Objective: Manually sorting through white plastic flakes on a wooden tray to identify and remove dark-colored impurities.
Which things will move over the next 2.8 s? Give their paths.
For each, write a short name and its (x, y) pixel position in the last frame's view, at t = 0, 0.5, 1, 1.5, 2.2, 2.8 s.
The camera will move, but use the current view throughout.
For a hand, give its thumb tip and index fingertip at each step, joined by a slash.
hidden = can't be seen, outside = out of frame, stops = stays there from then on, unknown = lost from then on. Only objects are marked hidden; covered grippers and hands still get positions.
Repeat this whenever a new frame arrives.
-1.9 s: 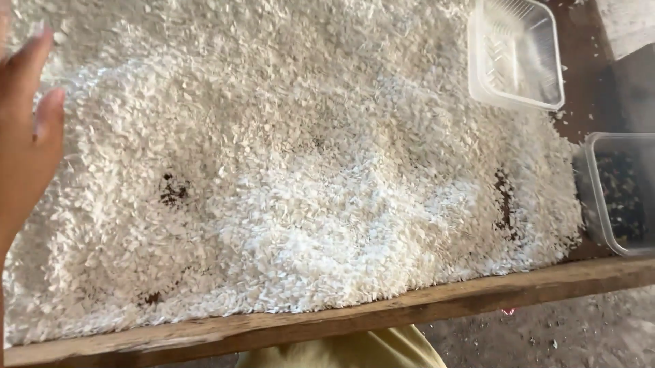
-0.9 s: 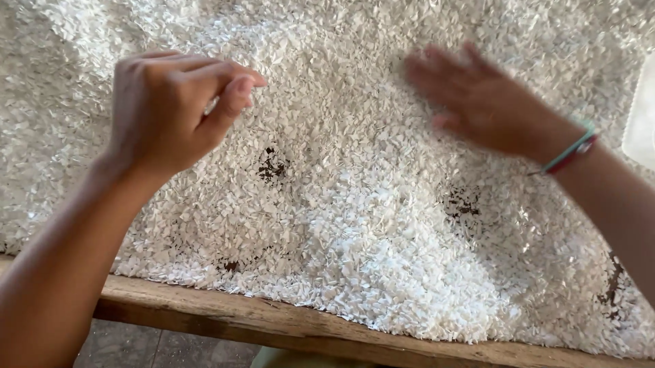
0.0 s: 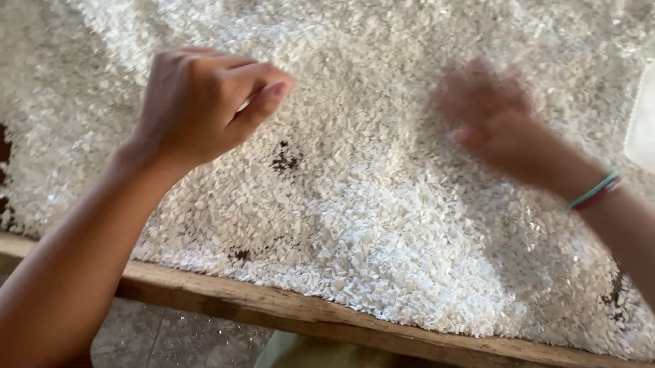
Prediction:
left hand: (282, 84)/(288, 93) (297, 104)/(292, 114) (308, 118)/(269, 131) (304, 119)/(273, 130) (294, 100)/(271, 118) (290, 100)/(281, 100)
right hand: (455, 129)/(428, 104) (338, 215)/(294, 186) (374, 96)/(360, 51) (354, 133)/(336, 72) (297, 238)/(253, 197) (285, 175)/(266, 164)

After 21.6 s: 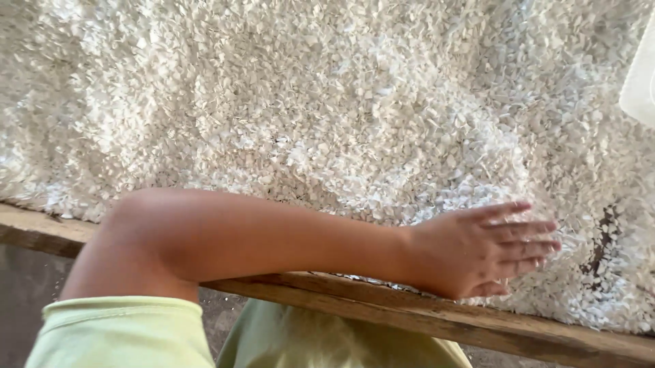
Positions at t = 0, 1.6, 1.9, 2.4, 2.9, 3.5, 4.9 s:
handful of white plastic flakes: hidden hidden hidden hidden (361, 153) (402, 172) (398, 191)
left hand: (510, 291)/(549, 259) (466, 202)/(507, 169) (407, 180)/(435, 133) (397, 152)/(397, 163) (371, 115)/(393, 138) (376, 137)/(372, 185) (369, 131)/(416, 156)
right hand: (612, 184)/(609, 136) outside/(607, 180) (532, 228)/(510, 205) (545, 209)/(522, 190) (541, 205)/(519, 189) (398, 296)/(377, 206) (442, 226)/(455, 111)

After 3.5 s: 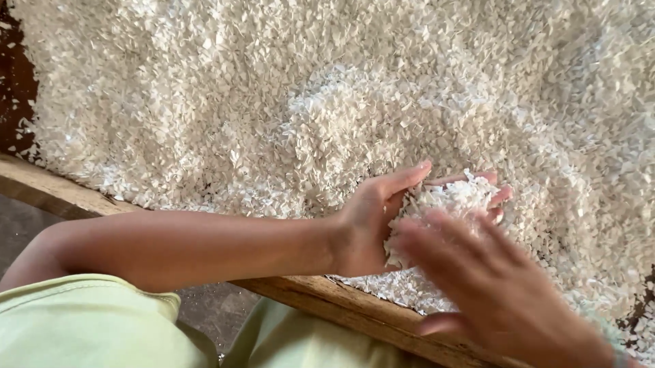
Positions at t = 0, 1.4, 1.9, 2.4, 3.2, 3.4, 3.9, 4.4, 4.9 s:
handful of white plastic flakes: (448, 204) (442, 224) hidden hidden hidden hidden hidden hidden hidden
handful of white plastic flakes: hidden hidden hidden hidden (272, 57) (291, 80) (329, 94) (332, 105) (321, 84)
handful of white plastic flakes: hidden hidden hidden hidden hidden (559, 139) (528, 144) (527, 151) (520, 153)
left hand: (426, 166)/(414, 212) (423, 162)/(462, 189) (326, 108)/(332, 95) (360, 225)/(393, 172) (283, 26)/(310, 13) (279, 42)/(315, 50) (304, 117)/(332, 95) (313, 91)/(328, 79) (314, 86)/(323, 69)
right hand: (424, 324)/(414, 233) (485, 266)/(514, 153) (488, 246)/(517, 150) (405, 203)/(400, 122) (525, 130)/(524, 97) (560, 125)/(559, 102) (538, 167)/(518, 147) (506, 141)/(502, 107) (500, 173)/(490, 128)

